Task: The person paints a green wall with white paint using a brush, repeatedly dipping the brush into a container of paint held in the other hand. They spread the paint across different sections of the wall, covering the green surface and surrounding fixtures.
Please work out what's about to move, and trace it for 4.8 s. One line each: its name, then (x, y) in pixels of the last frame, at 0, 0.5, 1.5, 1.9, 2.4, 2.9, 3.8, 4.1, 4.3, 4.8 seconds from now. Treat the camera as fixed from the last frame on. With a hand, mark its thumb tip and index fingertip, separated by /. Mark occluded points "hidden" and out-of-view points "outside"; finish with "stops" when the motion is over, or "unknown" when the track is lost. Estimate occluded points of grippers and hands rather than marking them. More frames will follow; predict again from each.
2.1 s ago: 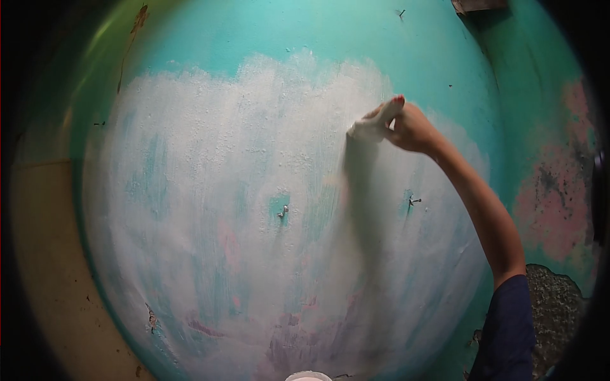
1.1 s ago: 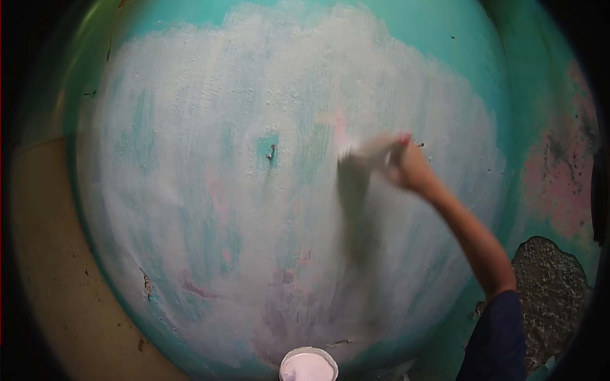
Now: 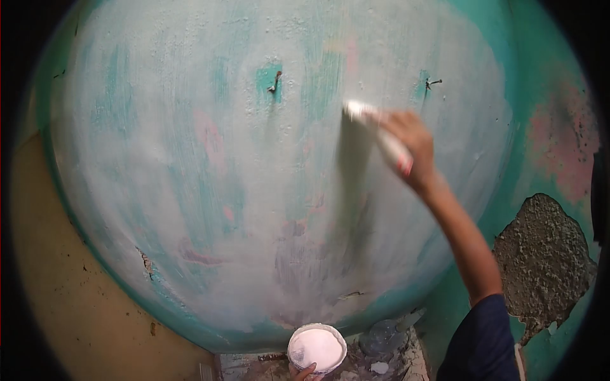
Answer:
white paintbrush with red tip: (377, 133) (350, 230) (338, 167) (316, 295) (344, 315) (320, 277) (318, 282) (312, 319) (312, 314) (302, 308)
round white paint container: (316, 349) (288, 359) (273, 359) (268, 363) (266, 358) (255, 338) (239, 333) stops
left hand: (314, 370)/(304, 359) (283, 374)/(281, 366) (267, 377)/(259, 360) (262, 379)/(252, 366) (259, 374)/(250, 360) (241, 353)/(239, 340) (219, 337)/(228, 327) stops
right hand: (379, 138)/(369, 121) (352, 240)/(343, 226) (339, 181)/(329, 165) (320, 298)/(312, 288) (347, 311)/(350, 308) (326, 285)/(334, 280) (324, 286)/(324, 288) (320, 321)/(319, 322) (316, 313)/(317, 316) (307, 310)/(307, 311)

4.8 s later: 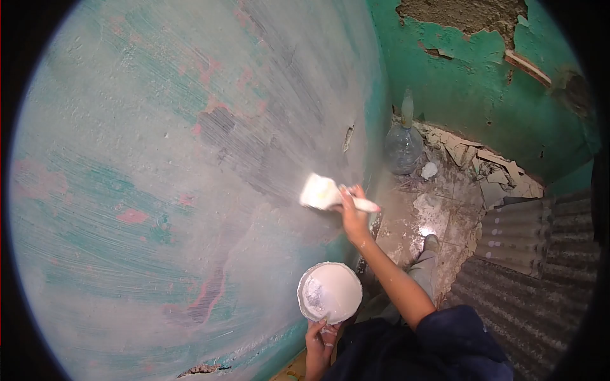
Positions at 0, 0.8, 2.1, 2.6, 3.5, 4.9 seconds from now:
white paintbrush with red tip: (335, 196) (333, 207) (277, 204) (337, 241) (374, 267) (463, 149)
round white paint container: (329, 293) (327, 298) (327, 304) (326, 304) (346, 275) (414, 185)
left hand: (323, 321)/(318, 301) (321, 325)/(316, 305) (322, 331)/(318, 311) (322, 331)/(318, 311) (349, 307)/(330, 284) (428, 228)/(401, 208)
right hand: (342, 191)/(343, 192) (341, 201)/(342, 202) (279, 202)/(289, 197) (340, 234)/(344, 233) (374, 265)/(379, 258) (464, 137)/(467, 143)

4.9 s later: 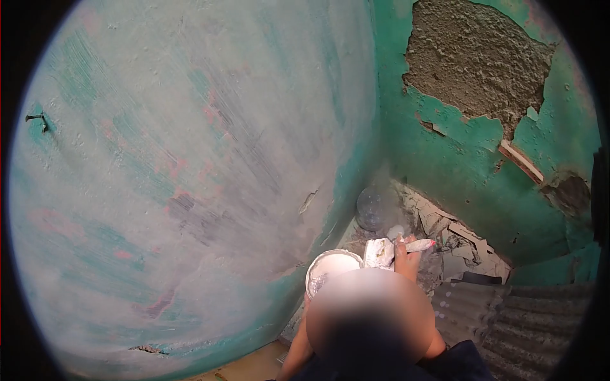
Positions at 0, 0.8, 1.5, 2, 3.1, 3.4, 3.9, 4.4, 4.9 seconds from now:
white paintbrush with red tip: (393, 251) (310, 75) (294, 1) (332, 133) (320, 26) (332, 53) (339, 55) (353, 112) (338, 10)
round white paint container: (334, 270) (287, 275) (304, 249) (309, 247) (316, 232) (326, 229) (337, 225) (342, 222) (344, 218)
left hand: (329, 307)/(319, 283) (280, 299)/(275, 279) (293, 268)/(297, 269) (298, 262)/(304, 258) (310, 255)/(311, 250) (320, 250)/(319, 248) (333, 251)/(329, 246) (339, 247)/(330, 237) (344, 243)/(333, 232)
right hand: (398, 240)/(400, 245) (322, 71)/(322, 75) (296, 0)/(299, 5) (335, 124)/(337, 126) (322, 21)/(326, 25) (339, 47)/(339, 49) (340, 49)/(344, 51) (355, 105)/(357, 106) (343, 9)/(344, 13)

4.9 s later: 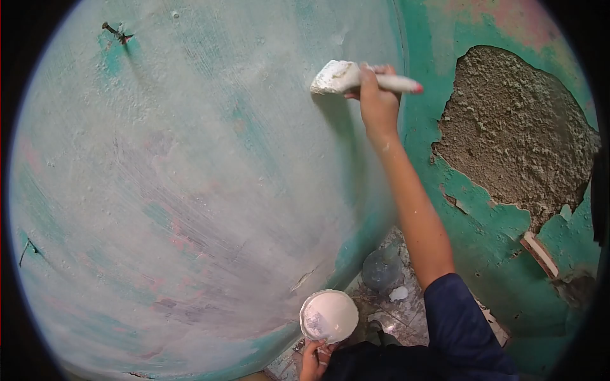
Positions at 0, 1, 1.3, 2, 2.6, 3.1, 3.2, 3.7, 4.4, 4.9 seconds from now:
white paintbrush with red tip: (355, 79) (370, 165) (365, 206) (318, 311) (341, 313) (405, 229) (415, 222) (424, 247) (438, 280) (469, 290)
round white paint container: (329, 316) (327, 314) (325, 304) (308, 308) (305, 320) (325, 300) (326, 300) (329, 296) (342, 297) (384, 302)
left hand: (322, 343)/(316, 325) (322, 340)/(316, 322) (321, 333)/(312, 317) (310, 339)/(294, 315) (302, 348)/(293, 323) (323, 331)/(313, 312) (325, 328)/(315, 311) (327, 320)/(319, 306) (335, 323)/(331, 309) (376, 328)/(370, 312)
right hand: (362, 79)/(362, 84) (380, 158)/(379, 159) (368, 200)/(371, 203) (317, 309)/(325, 305) (348, 306)/(351, 307) (416, 225)/(416, 229) (427, 216)/(427, 219) (434, 241)/(435, 242) (449, 277)/(451, 277) (476, 287)/(478, 286)

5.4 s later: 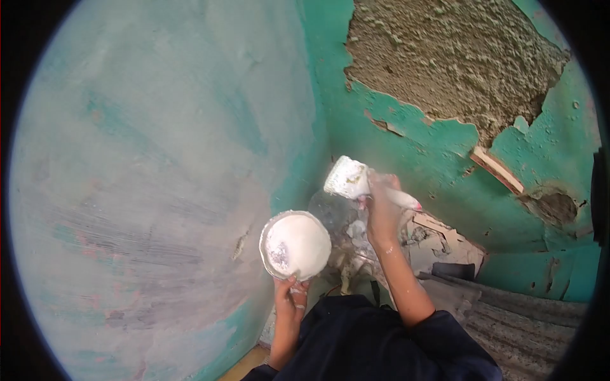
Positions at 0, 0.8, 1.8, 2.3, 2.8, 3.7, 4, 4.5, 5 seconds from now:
white paintbrush with red tip: (365, 185) (268, 111) outside (263, 97) outside (234, 78) (284, 162) (241, 85) (289, 165)
round white paint container: (295, 246) (260, 249) (265, 249) (266, 249) (263, 248) (265, 259) (261, 267) (264, 263) (264, 268)
left hand: (292, 277)/(287, 258) (260, 279)/(253, 263) (271, 280)/(260, 266) (270, 279)/(262, 265) (268, 278)/(257, 263) (270, 287)/(258, 271) (266, 294)/(256, 281) (269, 291)/(257, 277) (270, 295)/(258, 282)
right hand: (373, 178)/(377, 178) (269, 102)/(270, 99) outside (263, 82)/(259, 82) outside (239, 71)/(236, 65) (285, 156)/(286, 150) (242, 82)/(242, 72) (288, 160)/(290, 154)

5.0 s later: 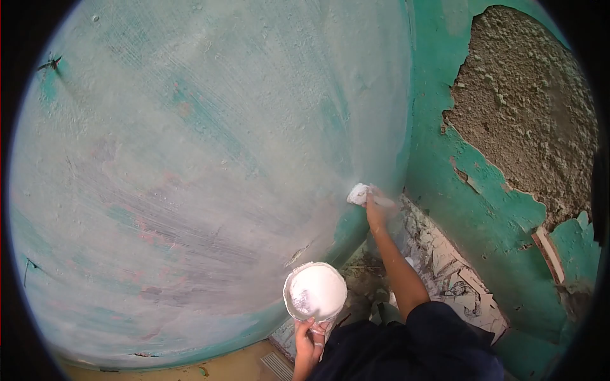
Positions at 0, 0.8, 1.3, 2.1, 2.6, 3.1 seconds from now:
white paintbrush with red tip: (368, 196) (359, 173) outside (256, 113) (187, 119) hidden
round white paint container: (315, 292) (316, 287) (313, 284) (311, 279) (313, 283) (306, 289)
left hand: (312, 320)/(303, 303) (315, 316)/(305, 297) (314, 312)/(313, 304) (314, 307)/(310, 298) (314, 305)/(304, 294) (309, 315)/(304, 304)
right hand: (369, 192)/(371, 185) (361, 163)/(361, 156) outside (257, 115)/(236, 108) (202, 104)/(160, 100) unknown

